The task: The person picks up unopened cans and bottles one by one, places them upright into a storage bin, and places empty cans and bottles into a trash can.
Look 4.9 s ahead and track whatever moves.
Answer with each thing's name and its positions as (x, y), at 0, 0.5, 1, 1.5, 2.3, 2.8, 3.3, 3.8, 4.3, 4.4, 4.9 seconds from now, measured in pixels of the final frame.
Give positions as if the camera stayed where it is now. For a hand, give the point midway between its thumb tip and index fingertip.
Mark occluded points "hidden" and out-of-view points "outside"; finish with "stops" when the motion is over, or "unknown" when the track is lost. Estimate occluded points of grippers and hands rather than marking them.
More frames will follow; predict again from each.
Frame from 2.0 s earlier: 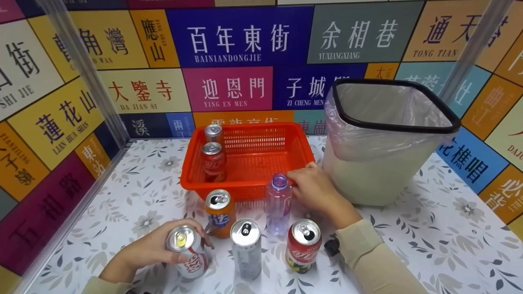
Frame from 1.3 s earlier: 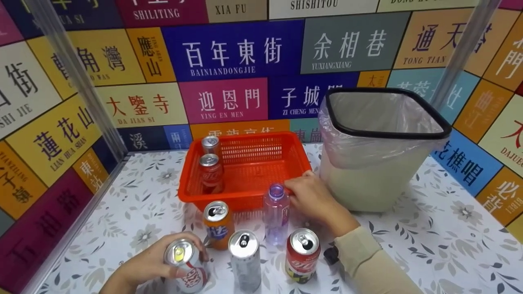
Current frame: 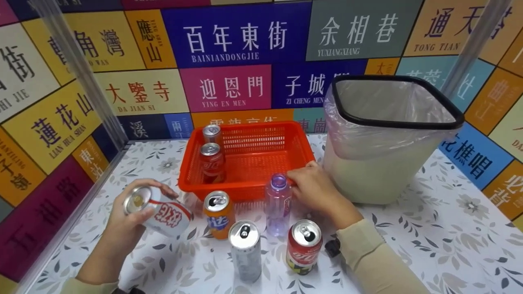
white can with red lettering: (159, 212) (161, 174) (174, 157) (190, 151) (199, 161) (202, 164) (201, 165) (206, 167) stops
left hand: (165, 192) (166, 154) (180, 132) (195, 128) (205, 138) (209, 144) (208, 145) (216, 151) stops

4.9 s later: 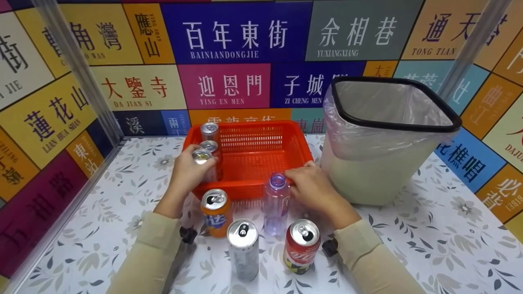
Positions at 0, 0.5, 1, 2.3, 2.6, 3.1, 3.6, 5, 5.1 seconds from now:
left hand: (216, 150) (215, 157) (223, 157) (216, 152) (218, 146) (228, 153) (224, 176) (255, 205) (260, 212)

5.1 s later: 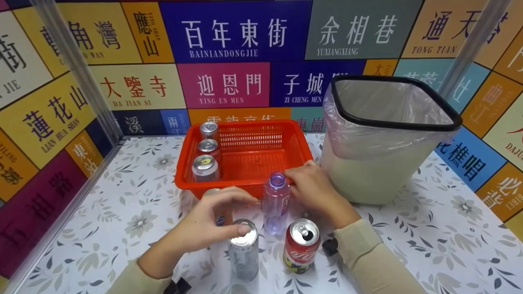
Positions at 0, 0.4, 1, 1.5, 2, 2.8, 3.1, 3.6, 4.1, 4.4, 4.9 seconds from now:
tall silver can: (244, 250) (244, 250) (245, 249) (245, 248) (244, 249) (243, 246) (242, 241) (231, 222) (208, 168) (208, 151) (220, 137)
left hand: (259, 211) (270, 228) (265, 242) (262, 244) (263, 245) (262, 240) (263, 231) (252, 207) (227, 143) (222, 123) (234, 107)

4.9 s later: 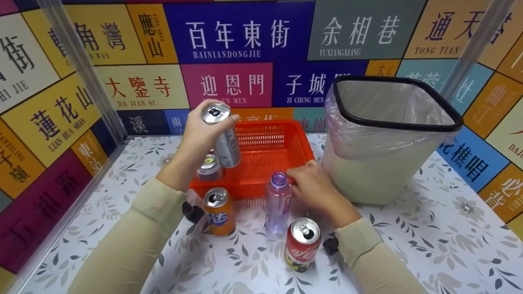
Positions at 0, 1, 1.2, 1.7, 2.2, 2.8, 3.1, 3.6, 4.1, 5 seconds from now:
tall silver can: (223, 136) (232, 152) (231, 154) (233, 157) (232, 157) (235, 159) stops
left hand: (237, 107) (245, 123) (246, 128) (250, 138) (248, 140) (250, 143) (251, 143) (252, 145) (254, 150) (255, 148)

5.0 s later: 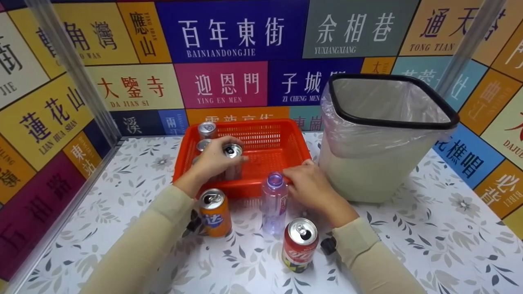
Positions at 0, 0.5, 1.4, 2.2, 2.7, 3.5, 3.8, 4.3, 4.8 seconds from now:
left hand: (251, 148) (250, 145) (243, 133) (228, 131) (221, 150) (210, 171) (208, 174) (208, 178) (210, 182)
right hand: (291, 177) (291, 178) (291, 178) (290, 178) (290, 178) (292, 168) (308, 149) (347, 133) (410, 111)

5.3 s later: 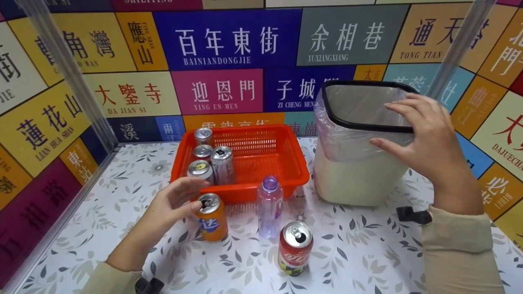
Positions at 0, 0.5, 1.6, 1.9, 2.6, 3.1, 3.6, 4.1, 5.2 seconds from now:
orange Fanta can: (212, 217) (212, 217) (214, 225) (215, 226) (208, 219) (201, 179) (213, 145) (239, 115) (285, 85)
left hand: (209, 186) (217, 194) (231, 207) (230, 208) (223, 195) (208, 155) (209, 115) (229, 82) (275, 56)
right hand: (384, 121) (383, 132) (387, 145) (387, 148) (386, 146) (385, 142) stops

